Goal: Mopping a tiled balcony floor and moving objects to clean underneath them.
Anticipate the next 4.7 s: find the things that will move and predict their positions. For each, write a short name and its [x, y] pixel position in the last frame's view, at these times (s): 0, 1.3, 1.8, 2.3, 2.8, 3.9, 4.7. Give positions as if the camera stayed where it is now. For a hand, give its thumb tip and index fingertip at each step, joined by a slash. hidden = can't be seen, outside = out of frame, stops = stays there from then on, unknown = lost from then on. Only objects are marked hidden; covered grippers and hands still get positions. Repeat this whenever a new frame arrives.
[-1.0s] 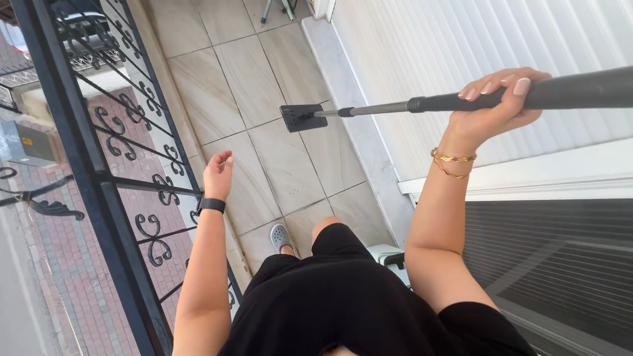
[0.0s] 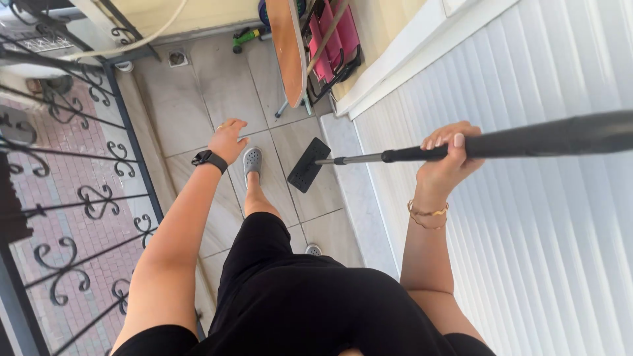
black flat mop: [368, 158] [353, 62] [338, 22] outside [256, 7] [220, 30] [233, 10]
wooden folding table with metal legs: [288, 47] [220, 29] [181, 86] [178, 99] stops
pale green squeegee with wooden handle: [310, 69] [310, 69] [310, 69] [310, 69] [310, 50] hidden outside
left hand: [247, 141]/[246, 125] [232, 53]/[240, 46] [192, 88]/[193, 77] [248, 57]/[239, 19] [244, 1]/[242, 5] [214, 32]/[212, 37] [205, 11]/[205, 20]
right hand: [457, 136]/[450, 145] [446, 71]/[425, 80] [426, 18]/[410, 29] outside outside unknown

